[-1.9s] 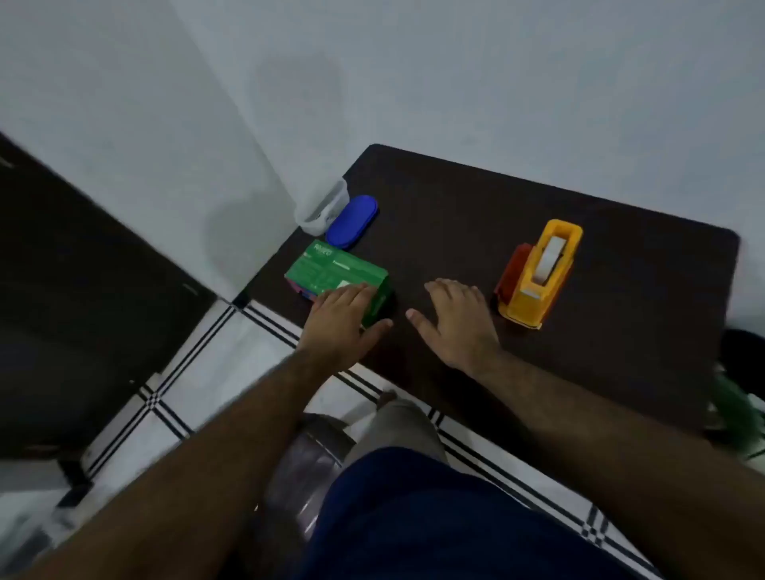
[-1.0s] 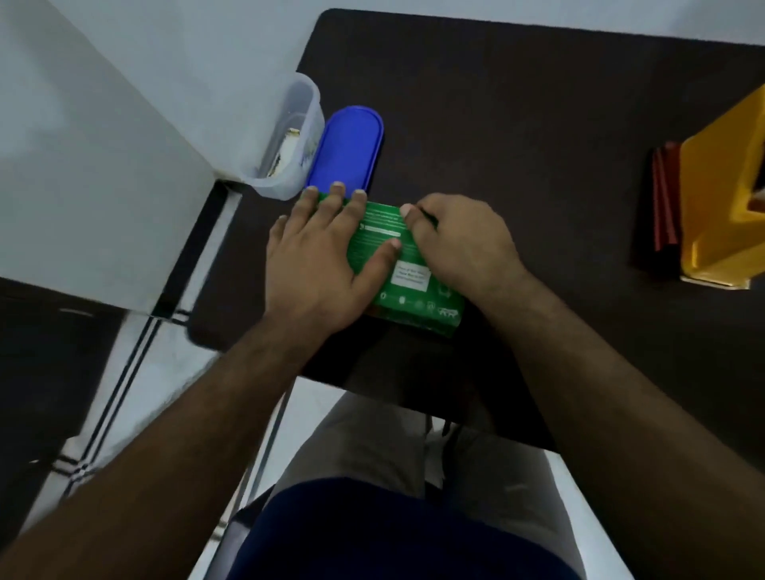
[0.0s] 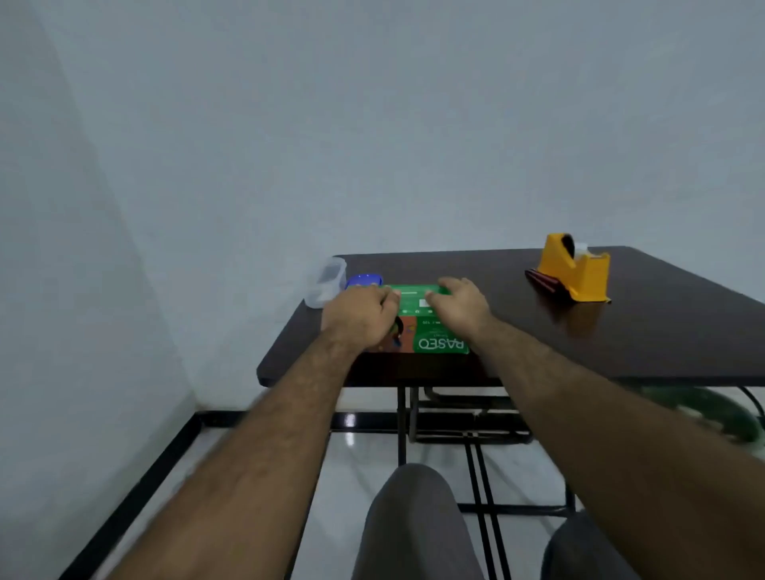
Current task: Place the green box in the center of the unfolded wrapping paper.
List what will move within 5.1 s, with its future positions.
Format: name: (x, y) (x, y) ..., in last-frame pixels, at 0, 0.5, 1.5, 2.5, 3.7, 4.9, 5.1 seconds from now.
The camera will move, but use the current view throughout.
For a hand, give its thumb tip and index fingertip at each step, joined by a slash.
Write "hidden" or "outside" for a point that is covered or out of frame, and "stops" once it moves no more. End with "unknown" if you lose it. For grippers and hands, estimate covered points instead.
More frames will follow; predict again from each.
green Paseo tissue box: (412, 318) (355, 319) (433, 295) stops
red and silver foil wrapping paper: (545, 282) (545, 282) (545, 282) (522, 283) (512, 268) (476, 297) (484, 296)
left hand: (395, 288)/(387, 299) (332, 295)/(332, 296) (547, 275)/(540, 290) (510, 272)/(510, 272) (511, 237)/(470, 202) (461, 195)/(460, 198) (462, 201)/(465, 202)
right hand: (429, 293)/(443, 280) (378, 292)/(389, 279) (571, 276)/(605, 258) (581, 279)/(606, 257) (550, 224)/(550, 239) (520, 297)/(511, 293) (515, 297)/(528, 306)

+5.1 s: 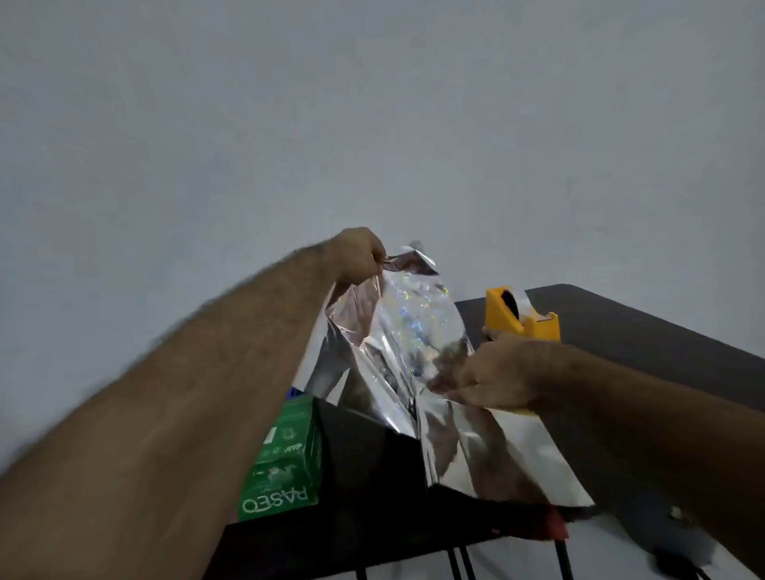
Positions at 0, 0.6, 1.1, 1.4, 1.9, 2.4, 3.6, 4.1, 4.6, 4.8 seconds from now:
green Paseo tissue box: (277, 460) (277, 460) (277, 460) (277, 460) (277, 460) (277, 460) (277, 460) (197, 511) (360, 399) (398, 377)
red and silver foil wrapping paper: (421, 377) (454, 393) (460, 413) (454, 422) (453, 416) (438, 427) (420, 413) (414, 413) (428, 420) (427, 419)
left hand: (373, 269)/(379, 270) (401, 374)/(394, 370) (413, 380)/(391, 391) (396, 396)/(402, 357) (398, 406)/(399, 359) (394, 417)/(404, 377) (246, 452)/(292, 400) (210, 518)/(256, 406) (368, 414)/(365, 339) (409, 395)/(400, 330)
right hand: (450, 389)/(470, 393) (486, 392)/(468, 384) (476, 374)/(463, 379) (515, 404)/(484, 403) (515, 431)/(482, 404) (448, 452)/(442, 406) (399, 467)/(406, 412) (429, 472)/(430, 418) (433, 486)/(429, 422) (432, 483)/(430, 425)

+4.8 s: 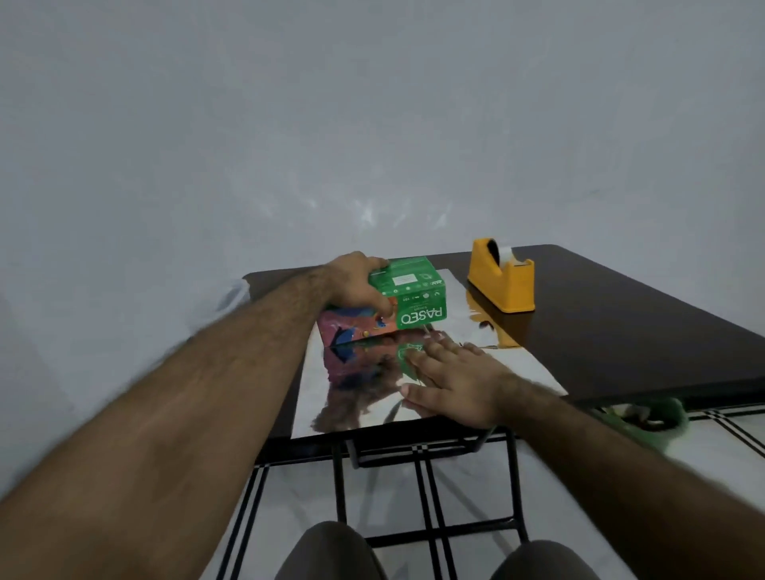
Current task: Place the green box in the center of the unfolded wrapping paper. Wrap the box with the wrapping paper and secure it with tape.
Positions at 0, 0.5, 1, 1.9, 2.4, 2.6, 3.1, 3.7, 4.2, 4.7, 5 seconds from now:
green Paseo tissue box: (382, 300) (402, 302) (394, 306) (388, 305) (391, 303) (390, 309) stops
red and silver foil wrapping paper: (406, 347) (409, 355) (405, 345) (397, 364) (397, 364) (397, 364) (397, 364) (397, 364) (393, 361) (393, 353) (397, 353)
left hand: (391, 319)/(389, 266) (401, 298)/(389, 263) (358, 382)/(356, 356) (350, 310)/(329, 261) (339, 335)/(330, 273) (339, 339)/(326, 272) (308, 242)/(300, 232) (333, 283)/(326, 269) (323, 289)/(321, 263) (311, 284)/(319, 261) (305, 301)/(315, 290)
right hand: (403, 385)/(407, 345) (403, 378)/(407, 338) (430, 375)/(447, 356) (421, 255)/(424, 272) (425, 309)/(429, 267) (426, 313)/(428, 273) (451, 219)/(446, 247) (438, 281)/(435, 270) (441, 273)/(429, 251) (453, 265)/(438, 248) (468, 282)/(446, 281)

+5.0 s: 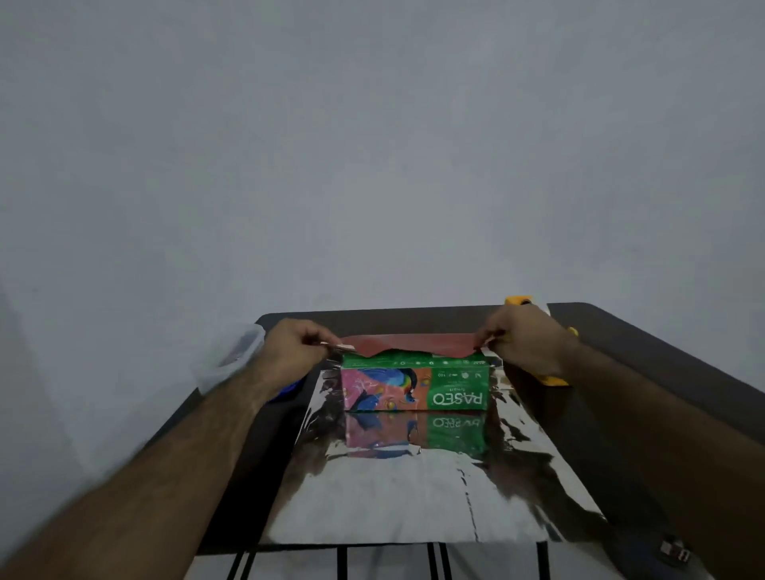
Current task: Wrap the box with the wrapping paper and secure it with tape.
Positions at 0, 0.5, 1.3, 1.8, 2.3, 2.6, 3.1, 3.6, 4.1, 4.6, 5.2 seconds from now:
red and silver foil wrapping paper: (424, 431) (423, 438) (415, 439) (417, 440) (418, 444) (422, 444) (422, 445) (423, 445) (419, 448) (434, 445) (418, 446)
left hand: (323, 356)/(336, 346) (333, 353)/(342, 311) (402, 372)/(393, 358) (415, 365)/(393, 360) (413, 369)/(391, 356) (410, 372)/(389, 359) (412, 370)/(404, 346) (411, 378)/(401, 334) (378, 376)/(382, 350) (406, 385)/(410, 357) (422, 372)/(412, 361)
right hand: (504, 349)/(479, 346) (442, 387)/(439, 343) (423, 413)/(417, 395) (414, 466)/(404, 443) (414, 464)/(411, 447) (433, 377)/(437, 343) (439, 372)/(442, 354) (444, 373)/(455, 354) (450, 375)/(454, 355) (467, 374)/(486, 361) (440, 459)/(460, 438)

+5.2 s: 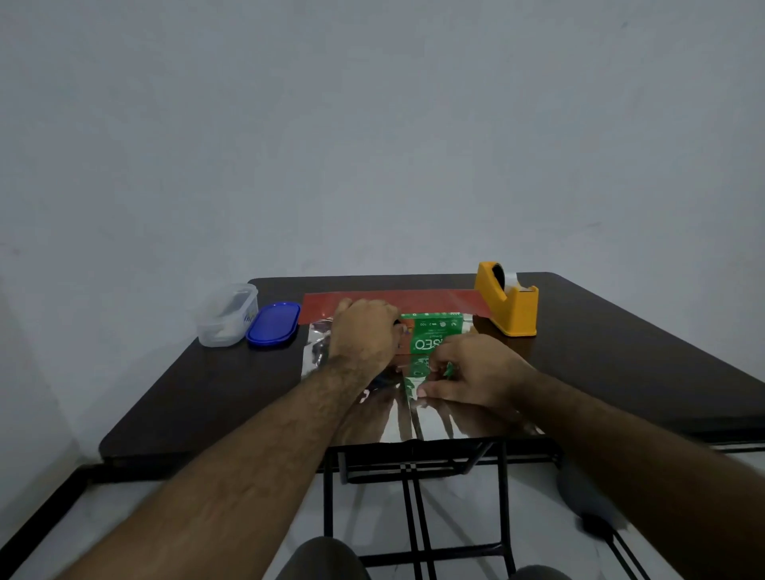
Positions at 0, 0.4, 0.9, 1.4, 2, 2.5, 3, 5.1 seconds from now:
green Paseo tissue box: (406, 331) (409, 331) (409, 330) (404, 331) (405, 330) (407, 332) (406, 332) (389, 329)
piece of clear tape: hidden hidden hidden hidden hidden (523, 278) (528, 294) hidden
left hand: (404, 320)/(396, 313) (404, 318)/(395, 312) (405, 320)/(392, 312) (403, 319)/(397, 299) (404, 317)/(397, 313) (405, 317)/(399, 310) (404, 319)/(400, 311) (386, 322)/(373, 295)
right hand: (418, 387)/(435, 374) (420, 388)/(436, 374) (417, 356)/(432, 339) (425, 317)/(415, 304) (525, 280)/(534, 288) (535, 285)/(539, 276) (532, 302)/(540, 302) unknown

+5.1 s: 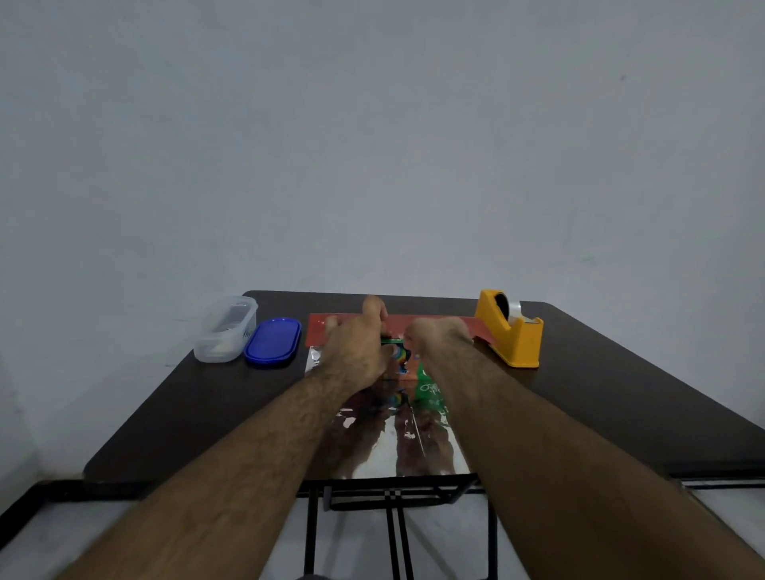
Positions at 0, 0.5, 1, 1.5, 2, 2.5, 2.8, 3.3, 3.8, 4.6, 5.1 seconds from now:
red and silver foil wrapping paper: (397, 397) (395, 398) (385, 400) (388, 400) (390, 399) (398, 402) (399, 402) (400, 401) (404, 403) (408, 403) (429, 403)
left hand: (393, 346)/(382, 319) (391, 347)/(383, 318) (389, 344)/(385, 319) (393, 344)/(386, 318) (393, 345)/(386, 319) (389, 347)/(387, 325) (390, 347)/(387, 326) (389, 347)/(388, 321) (397, 351)/(404, 345) (412, 353)/(399, 322) (486, 337)/(481, 315)

